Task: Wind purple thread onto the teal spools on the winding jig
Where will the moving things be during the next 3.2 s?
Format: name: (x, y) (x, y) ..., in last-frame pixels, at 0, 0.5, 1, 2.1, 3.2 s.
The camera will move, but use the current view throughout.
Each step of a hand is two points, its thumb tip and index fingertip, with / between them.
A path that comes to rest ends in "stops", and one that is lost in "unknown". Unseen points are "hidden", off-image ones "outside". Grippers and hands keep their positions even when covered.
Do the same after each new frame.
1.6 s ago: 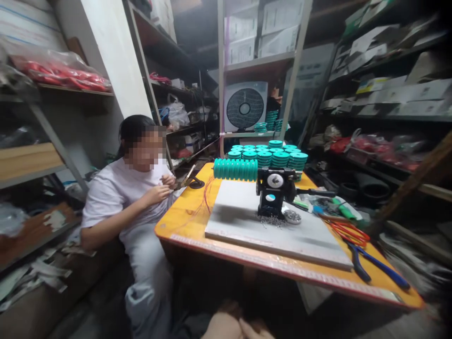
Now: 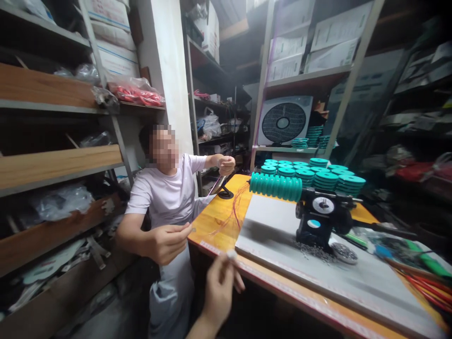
purple thread strands: hidden (210, 188) (222, 254) (219, 311) outside
right hand: (232, 290)/(233, 282) (213, 221)/(212, 235) (206, 254)/(199, 237) (232, 327)/(224, 317) (296, 306)/(289, 314)

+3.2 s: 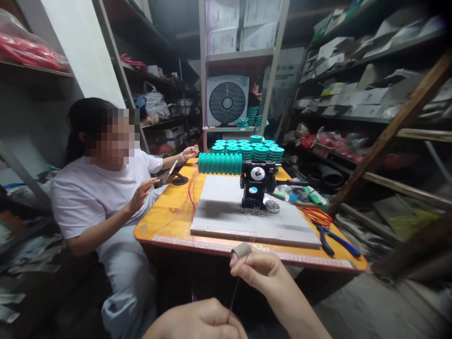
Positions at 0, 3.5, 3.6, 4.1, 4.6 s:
purple thread strands: (233, 297) (230, 257) (232, 256) (236, 255) (237, 253)
left hand: (246, 338)/outside (227, 253)/(229, 262) (228, 254)/(230, 262) (236, 255)/(233, 268) (239, 252)/(236, 266)
right hand: (235, 268)/(230, 277) (235, 267)/(230, 251) (237, 262)/(231, 251) (247, 258)/(239, 259) (249, 256)/(241, 258)

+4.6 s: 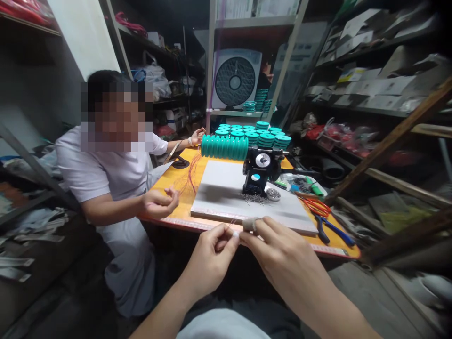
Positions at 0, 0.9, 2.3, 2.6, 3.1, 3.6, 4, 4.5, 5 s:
purple thread strands: (238, 234) (252, 163) (238, 158) (238, 158) (231, 175) stops
left hand: (240, 234)/(236, 246) (252, 162)/(248, 173) (243, 157)/(240, 161) (241, 157)/(240, 163) (230, 175)/(236, 185) (239, 178)/(244, 187) (237, 176)/(247, 183) (233, 176)/(238, 187) (234, 175)/(233, 185)
right hand: (251, 238)/(241, 240) (262, 169)/(253, 163) (241, 154)/(237, 133) (240, 153)/(235, 133) (237, 169)/(232, 170) (236, 171)/(233, 176) (234, 176)/(231, 179) (240, 172)/(237, 175) (242, 175)/(235, 174)

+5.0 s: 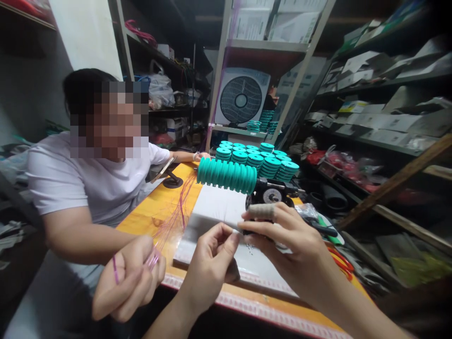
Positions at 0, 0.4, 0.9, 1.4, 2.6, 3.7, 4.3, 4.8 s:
purple thread strands: (239, 232) (237, 233) (245, 238) (243, 233) (237, 194) (229, 226) (231, 227) (234, 230)
left hand: (239, 230)/(237, 244) (239, 233)/(237, 247) (249, 243)/(246, 254) (245, 231)/(240, 246) (242, 191)/(238, 198) (237, 227)/(237, 250) (235, 227)/(239, 243) (237, 231)/(236, 245)
right hand: (253, 235)/(241, 232) (247, 236)/(240, 236) (259, 242)/(253, 243) (256, 242)/(244, 235) (243, 189)/(238, 163) (233, 224)/(228, 229) (240, 225)/(235, 230) (242, 232)/(241, 233)

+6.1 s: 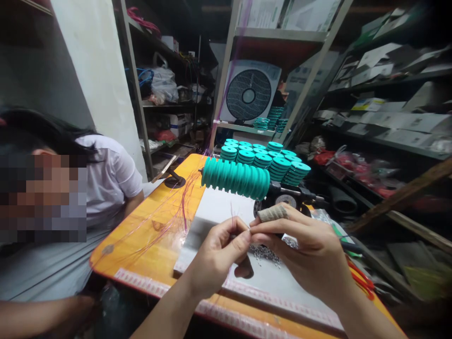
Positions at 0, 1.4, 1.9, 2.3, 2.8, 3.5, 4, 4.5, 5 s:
purple thread strands: (249, 231) (239, 197) (237, 196) (224, 207) (235, 240) (235, 239) (232, 236) (229, 202) (230, 195)
left hand: (251, 231)/(247, 246) (244, 195)/(240, 203) (243, 194)/(239, 202) (229, 204)/(238, 206) (249, 242)/(256, 263) (238, 242)/(238, 255) (234, 235)/(230, 251) (235, 202)/(235, 211) (237, 193)/(231, 199)
right hand: (258, 234)/(254, 237) (245, 191)/(244, 160) (243, 187)/(243, 162) (244, 195)/(240, 171) (239, 244)/(236, 250) (245, 242)/(240, 241) (244, 245)/(233, 243) (254, 195)/(240, 169) (245, 190)/(238, 164)

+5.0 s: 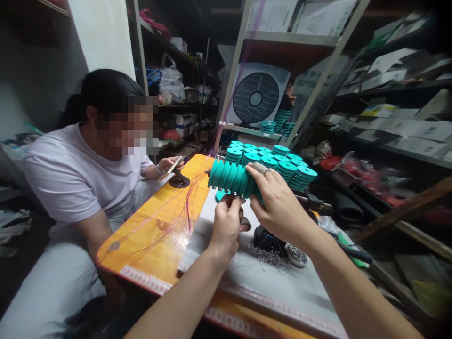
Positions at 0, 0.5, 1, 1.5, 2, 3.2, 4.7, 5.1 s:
purple thread strands: (237, 198) (233, 198) (222, 234) (230, 242) (232, 239) (229, 197) (222, 236) (221, 238)
left hand: (244, 196)/(238, 202) (239, 196)/(241, 202) (233, 236)/(243, 229) (232, 241)/(229, 253) (232, 238)/(226, 253) (234, 194)/(229, 201) (224, 238)/(231, 247) (224, 239)/(225, 251)
right hand: (252, 193)/(245, 167) (241, 188)/(241, 163) (228, 237)/(221, 238) (240, 244)/(242, 247) (240, 249)/(234, 246) (234, 192)/(234, 164) (230, 234)/(223, 241) (239, 240)/(230, 243)

